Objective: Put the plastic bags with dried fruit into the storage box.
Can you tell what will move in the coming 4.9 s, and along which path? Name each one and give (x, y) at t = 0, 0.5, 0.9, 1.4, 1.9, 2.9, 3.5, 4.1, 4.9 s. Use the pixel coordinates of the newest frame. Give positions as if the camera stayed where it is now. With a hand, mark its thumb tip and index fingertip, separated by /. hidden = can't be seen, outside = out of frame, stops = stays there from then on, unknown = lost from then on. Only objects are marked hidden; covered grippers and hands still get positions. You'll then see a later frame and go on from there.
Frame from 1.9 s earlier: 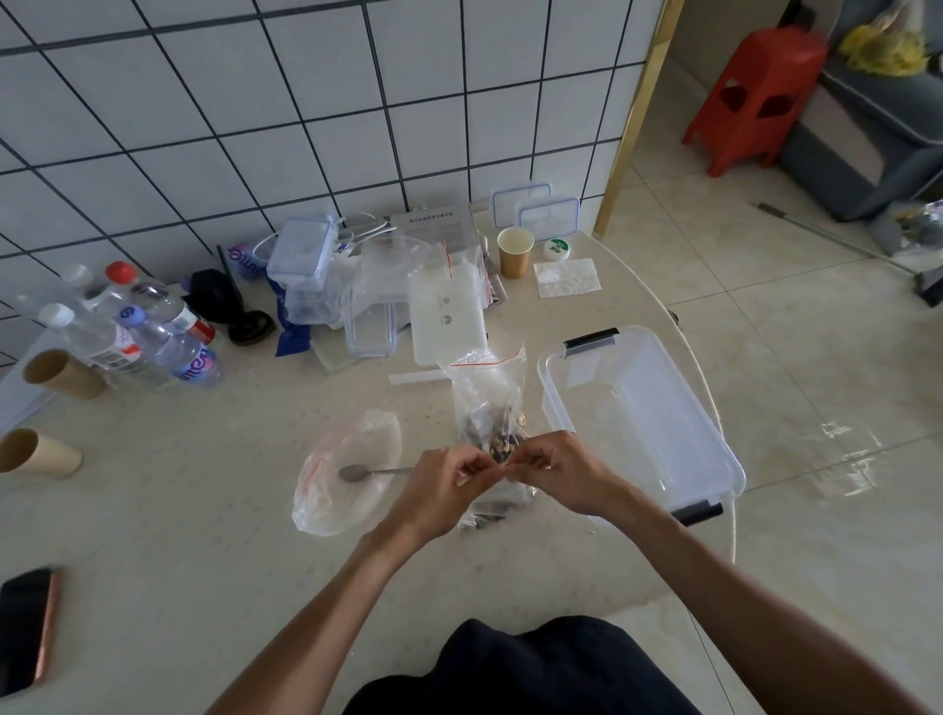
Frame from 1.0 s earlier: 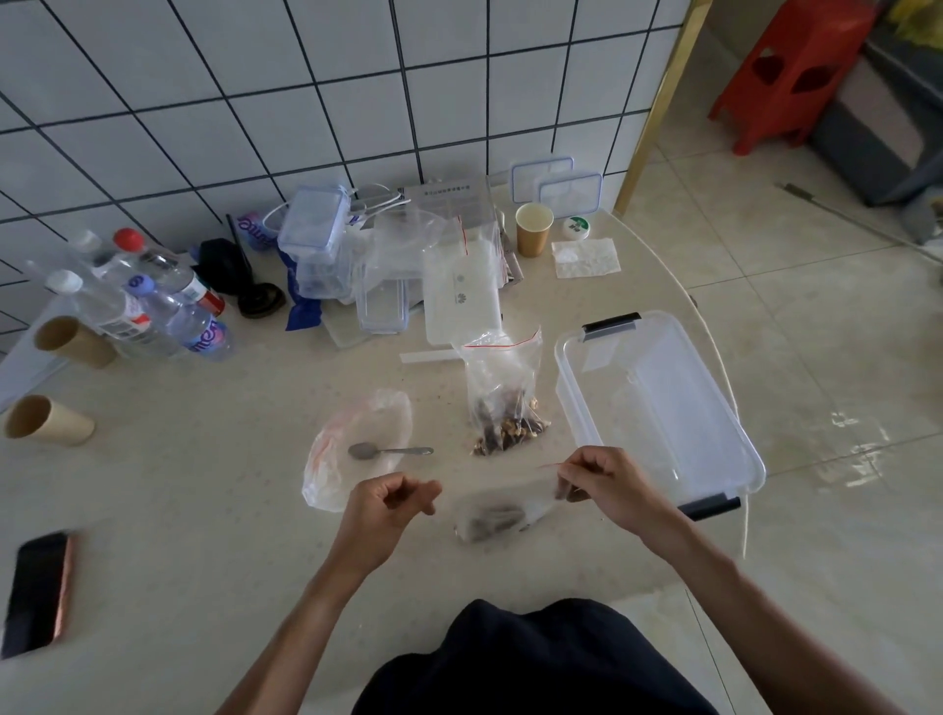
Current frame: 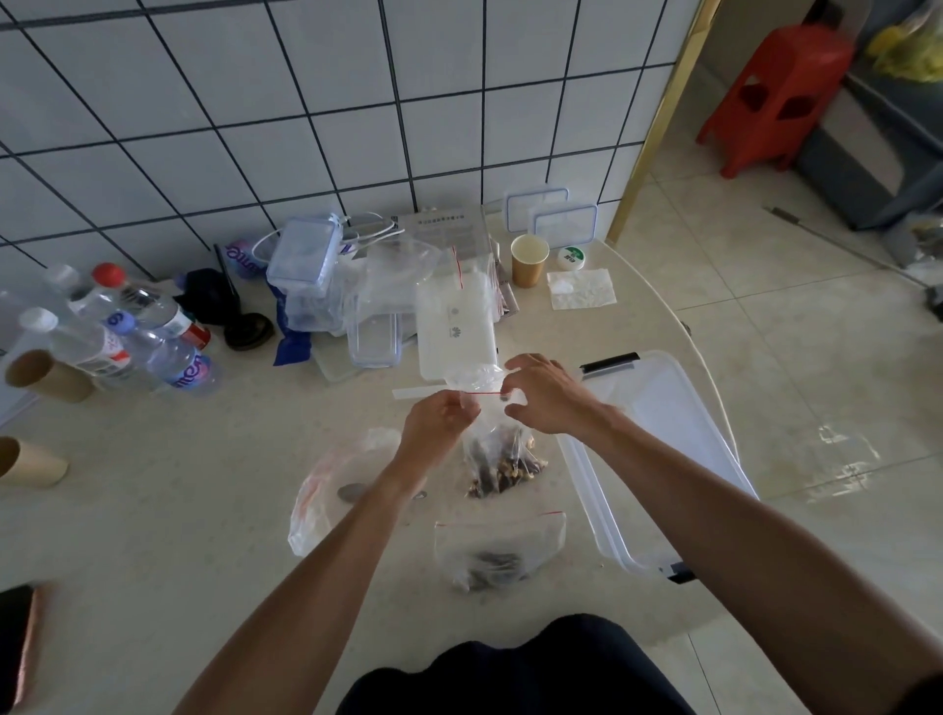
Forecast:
red-striped zip bag of dried fruit: (495, 445) (486, 480) (481, 494) (476, 494) (477, 495) (481, 495) (481, 495) (478, 486) (491, 489)
left hand: (478, 403)/(473, 407) (460, 458)/(463, 457) (451, 463)/(454, 459) (452, 466)/(451, 459) (454, 461)/(456, 458) (465, 465)/(466, 461) (467, 470)/(469, 466) (477, 470)/(470, 456) (503, 453)/(501, 459)
right hand: (507, 407)/(501, 393) (510, 469)/(523, 465) (469, 463)/(471, 465) (457, 464)/(468, 447) (460, 461)/(467, 461) (467, 472)/(470, 470) (474, 471)/(477, 466) (508, 458)/(511, 454) (510, 449)/(506, 451)

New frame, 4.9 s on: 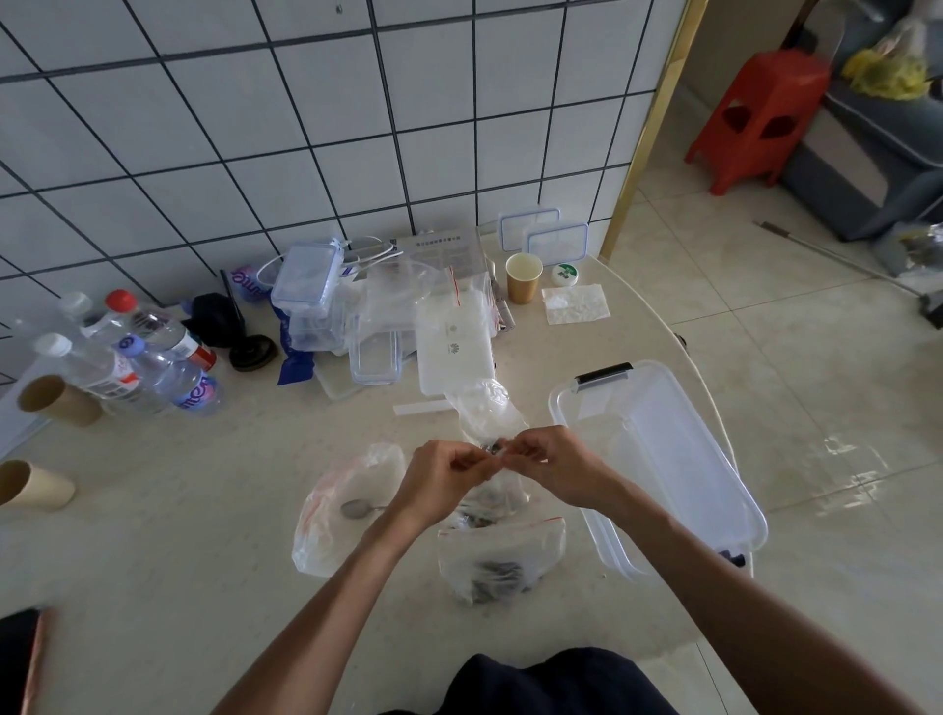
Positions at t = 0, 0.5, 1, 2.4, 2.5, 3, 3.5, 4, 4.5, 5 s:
red-striped zip bag of dried fruit: (491, 500) (494, 501) (495, 499) (482, 530) (477, 510) stops
clear bag of brown mixed dried fruit: (488, 416) (488, 416) (488, 416) (488, 416) (488, 416) (484, 418) (471, 411) (463, 435) (460, 468) (451, 464)
left hand: (501, 463)/(500, 468) (506, 460)/(497, 475) (495, 457)/(492, 470) (432, 484)/(434, 520) (420, 459)/(434, 491) (474, 408)/(466, 418) (464, 416)/(464, 410) (441, 434)/(439, 426) (447, 457)/(447, 451) (438, 449)/(438, 442)
right hand: (508, 458)/(505, 461) (507, 459)/(506, 463) (501, 464)/(497, 470) (528, 500)/(530, 508) (519, 470)/(518, 480) (489, 406)/(504, 408) (484, 417)/(501, 407) (503, 428)/(505, 425) (473, 455)/(473, 423) (465, 439)/(465, 443)

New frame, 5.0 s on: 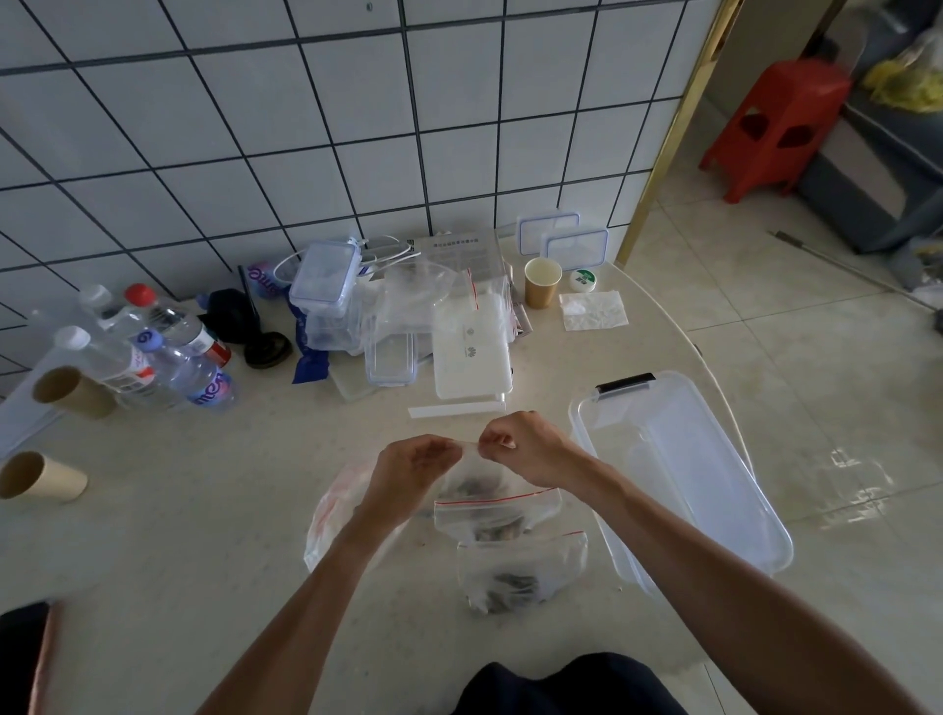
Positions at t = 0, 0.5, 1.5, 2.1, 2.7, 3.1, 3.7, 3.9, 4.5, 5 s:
clear bag of brown mixed dried fruit: (477, 475) (472, 470) (476, 467) (480, 467) (483, 462) (488, 467) (488, 471) (490, 471) (490, 469) (506, 481)
left hand: (457, 455)/(457, 449) (454, 448)/(455, 442) (459, 447)/(460, 446) (470, 444)/(472, 442) (466, 447)/(465, 442) (495, 447)/(488, 436) (499, 443)/(500, 445) (500, 446)/(499, 444) (470, 460)/(468, 466) (451, 477)/(467, 488)
right hand: (484, 446)/(484, 450) (476, 443)/(475, 444) (488, 445)/(490, 446) (495, 444)/(497, 446) (522, 441)/(523, 442) (510, 444)/(508, 443) (504, 446)/(502, 447) (504, 446)/(501, 446) (526, 447)/(526, 453) (551, 466)/(551, 478)

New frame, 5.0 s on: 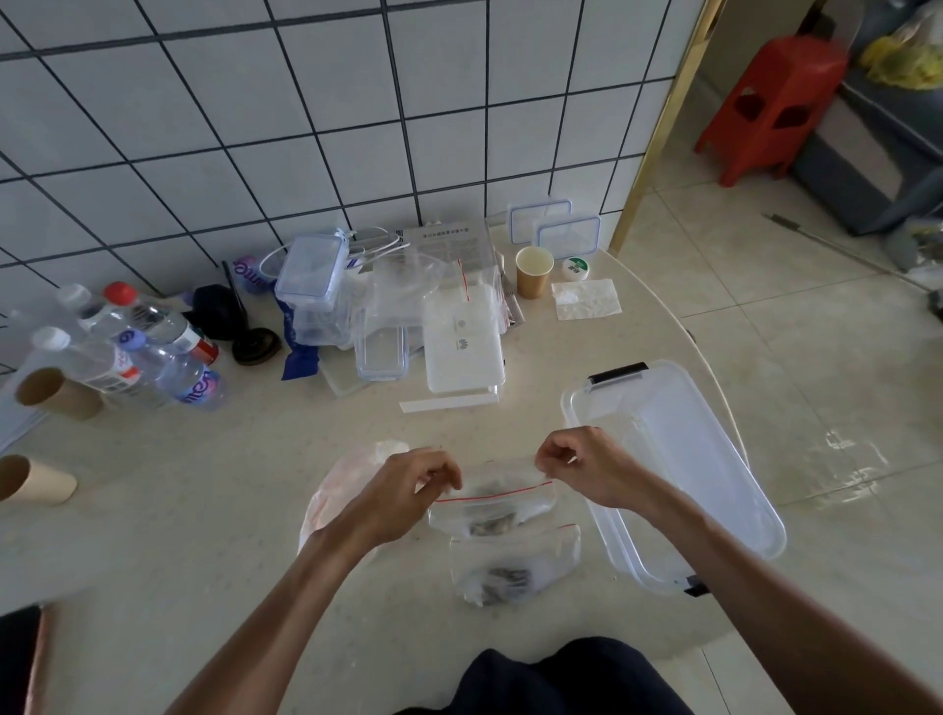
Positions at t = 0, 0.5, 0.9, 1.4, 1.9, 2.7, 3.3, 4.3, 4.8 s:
zip bag of dark dried fruit: (513, 568) (513, 568) (513, 568) (507, 559) (501, 554) (685, 444) (638, 493) (660, 487) outside
red-striped zip bag of dried fruit: (492, 512) (504, 521) (504, 527) (506, 548) (498, 548) (698, 444) (650, 488) (678, 486) outside
clear bag of brown mixed dried fruit: (497, 478) (504, 500) (505, 511) (506, 535) (498, 538) (691, 439) (651, 485) (680, 488) outside
clear storage box with black latches: (672, 470) (672, 470) (672, 470) (672, 470) (672, 470) (672, 470) (672, 470) (685, 479) outside
left hand: (443, 472)/(459, 483) (469, 499)/(465, 497) (473, 515)/(467, 505) (475, 516)/(477, 524) (456, 516)/(451, 515) (643, 377)/(646, 376) (602, 439)/(609, 439) (650, 371)/(605, 403) (727, 604)/(679, 605)
right hand: (544, 459)/(544, 471) (548, 485)/(550, 497) (540, 490)/(550, 496) (542, 536)/(526, 472) (518, 504)/(531, 508) (762, 354)/(770, 387) (685, 439)/(672, 436) (777, 563)/(763, 570) outside

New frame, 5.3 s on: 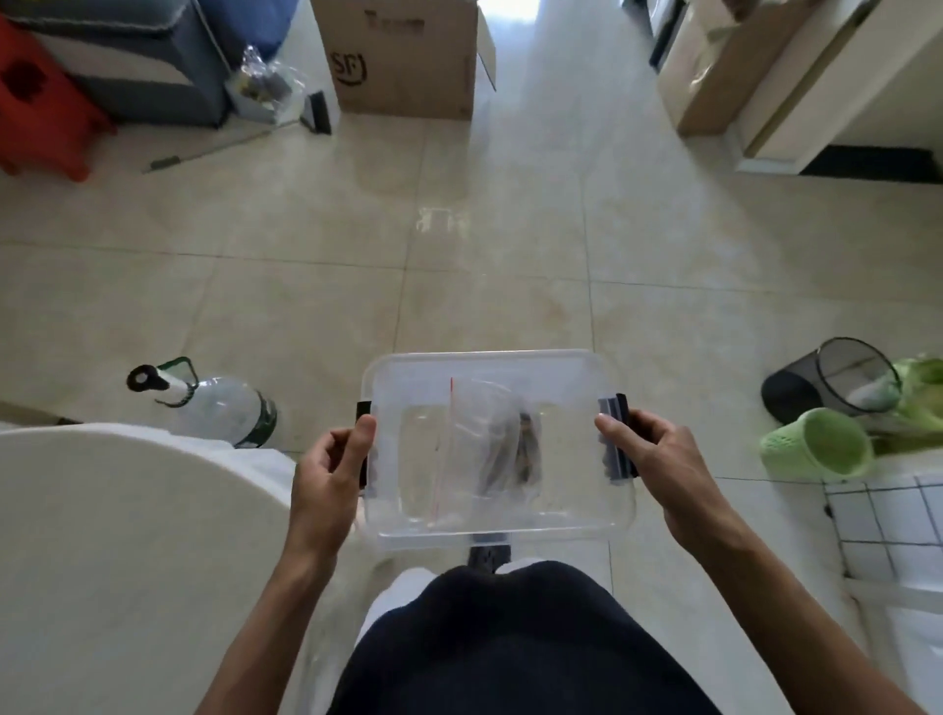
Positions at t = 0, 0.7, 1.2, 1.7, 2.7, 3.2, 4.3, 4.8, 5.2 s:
zip bag of dark dried fruit: (492, 445) (528, 223) (587, 147) (747, 136) outside outside outside outside outside
red-striped zip bag of dried fruit: (489, 442) (526, 221) (586, 145) (747, 133) outside outside outside outside outside
clear bag of brown mixed dried fruit: (495, 441) (531, 221) (591, 147) (751, 136) outside outside outside outside outside
clear storage box with black latches: (495, 447) (536, 208) (596, 133) (755, 123) outside outside outside outside outside
left hand: (364, 422)/(372, 445) (454, 171)/(451, 206) (556, 86)/(538, 118) (731, 68)/(700, 100) outside outside outside outside outside
right hand: (600, 417)/(599, 414) (621, 227)/(616, 230) (667, 164)/(654, 194) (821, 167)/(797, 190) outside outside outside outside unknown

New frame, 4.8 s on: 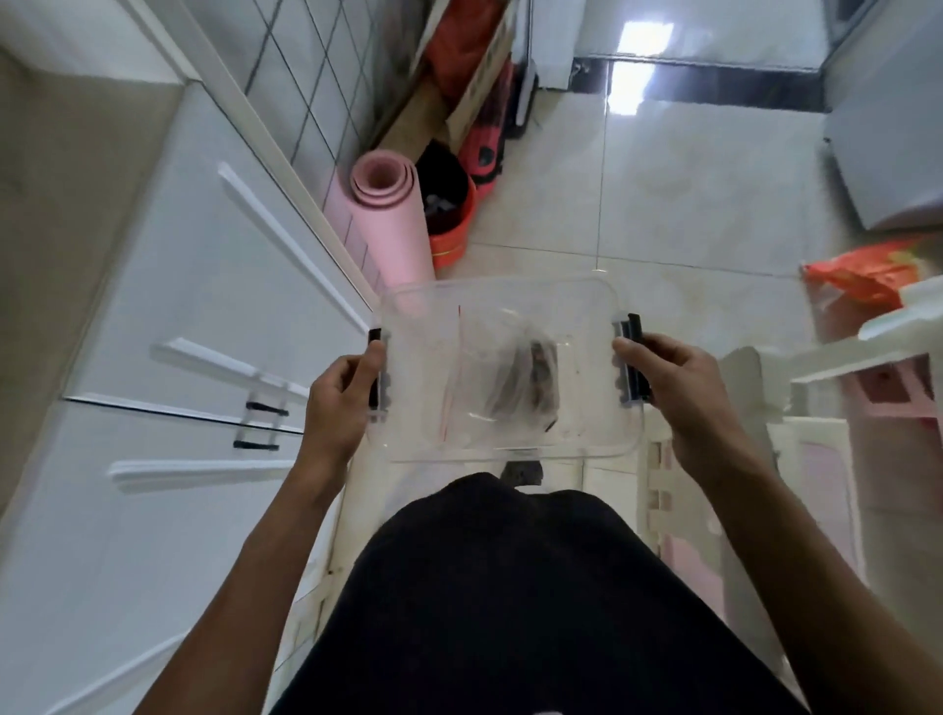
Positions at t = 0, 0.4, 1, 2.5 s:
zip bag of dark dried fruit: (505, 377) (454, 271) (264, 190) outside
red-striped zip bag of dried fruit: (501, 374) (449, 270) (259, 192) outside
clear bag of brown mixed dried fruit: (508, 373) (455, 266) (262, 186) outside
clear storage box with black latches: (504, 369) (454, 261) (264, 183) outside
left hand: (378, 342)/(386, 377) (328, 268)/(351, 319) (141, 265)/(208, 303) outside
right hand: (620, 339)/(615, 336) (534, 201)/(530, 202) (287, 78)/(294, 99) outside/(13, 44)

